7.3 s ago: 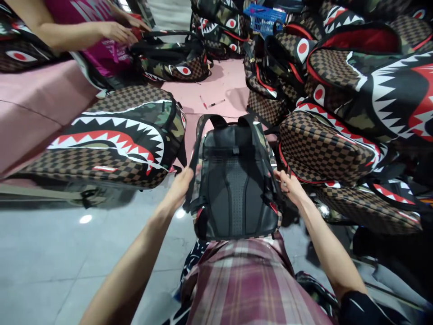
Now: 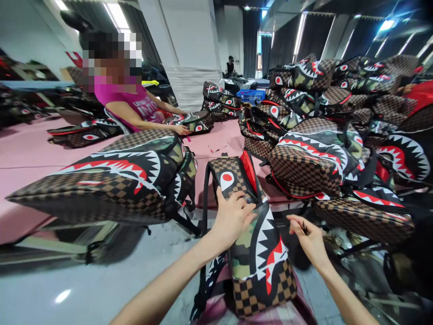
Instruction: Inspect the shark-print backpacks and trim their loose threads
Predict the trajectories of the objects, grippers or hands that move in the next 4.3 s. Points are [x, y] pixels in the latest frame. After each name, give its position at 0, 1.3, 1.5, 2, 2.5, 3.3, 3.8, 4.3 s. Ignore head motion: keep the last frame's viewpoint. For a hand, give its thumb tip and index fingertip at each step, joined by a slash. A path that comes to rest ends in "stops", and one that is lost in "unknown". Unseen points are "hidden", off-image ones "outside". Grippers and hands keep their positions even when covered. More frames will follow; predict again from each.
checkered camo shark-print backpack: [252, 233] [253, 226] [253, 226] [252, 226] [249, 230] [250, 229] [247, 234] [236, 205]
small dark thread snips: [302, 227] [270, 212] [269, 212] [268, 213] [267, 216] [277, 217] hidden hidden
left hand: [254, 213]/[257, 208] [257, 212]/[258, 216] [257, 212]/[258, 216] [258, 211]/[258, 216] [255, 212]/[256, 217] [254, 212]/[256, 216] [251, 212]/[242, 221] [208, 210]/[206, 204]
right hand: [293, 221]/[288, 218] [276, 216]/[273, 212] [275, 214]/[274, 212] [273, 214]/[275, 216] [270, 219]/[272, 221] [265, 216]/[264, 207] [275, 223]/[271, 226] [279, 233]/[273, 231]

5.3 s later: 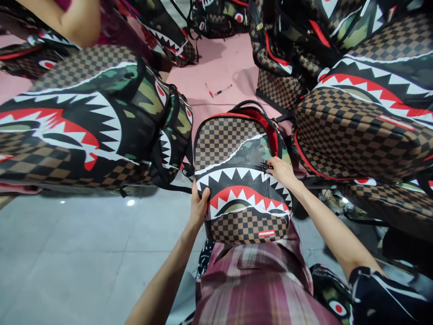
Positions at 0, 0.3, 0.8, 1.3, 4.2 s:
checkered camo shark-print backpack: [242, 181] [241, 180] [239, 185] [240, 187] [226, 187]
left hand: [208, 187]/[198, 176] [207, 189]/[196, 178] [229, 185]/[222, 171] [257, 184]/[258, 167] [238, 178]/[242, 166]
right hand: [268, 170]/[267, 165] [270, 178]/[267, 177] [268, 214]/[270, 219] [267, 214]/[265, 217] [257, 172]/[250, 174]

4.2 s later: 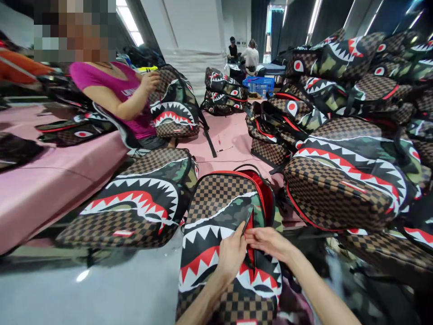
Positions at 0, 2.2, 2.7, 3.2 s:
checkered camo shark-print backpack: [229, 248] [239, 262] [239, 249] [247, 261]
left hand: [240, 237]/[243, 222] [242, 248]/[238, 243] [244, 254]/[230, 259] [249, 265]/[237, 265]

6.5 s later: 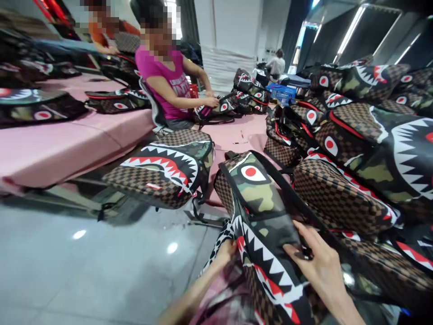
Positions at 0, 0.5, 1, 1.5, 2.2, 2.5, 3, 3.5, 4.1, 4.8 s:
checkered camo shark-print backpack: [271, 239] [242, 220] [239, 217] [244, 220] [254, 227] [251, 225] [256, 224] [251, 236] [259, 239] [256, 232]
small dark thread snips: [304, 252] hidden hidden hidden [308, 218] [259, 182] [270, 173] [258, 189] [280, 203] [285, 180]
left hand: [237, 233]/[236, 249] [252, 235]/[256, 239] [249, 237]/[254, 236] [233, 217]/[234, 219] [209, 178]/[205, 185] [233, 172]/[228, 181] [218, 217]/[221, 219] unknown

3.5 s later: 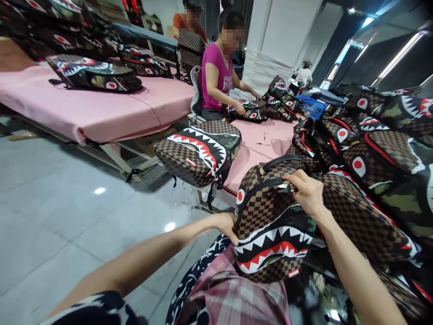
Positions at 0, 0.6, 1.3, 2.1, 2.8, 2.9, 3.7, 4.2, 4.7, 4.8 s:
checkered camo shark-print backpack: [274, 223] [280, 228] [278, 222] [280, 235] [276, 230] [274, 229] [276, 218] [279, 222] [303, 189] [293, 178]
small dark thread snips: [288, 186] [308, 201] [314, 184] [296, 250] [293, 272] [288, 279] [320, 275] [323, 236] [368, 231] [332, 215]
right hand: [294, 181]/[283, 177] [304, 190]/[299, 187] [314, 178]/[307, 171] [298, 249]/[291, 248] [290, 257]/[283, 258] [289, 260]/[280, 258] [304, 263]/[295, 255] [306, 225]/[308, 218] [337, 212]/[340, 199] [329, 202]/[328, 193]

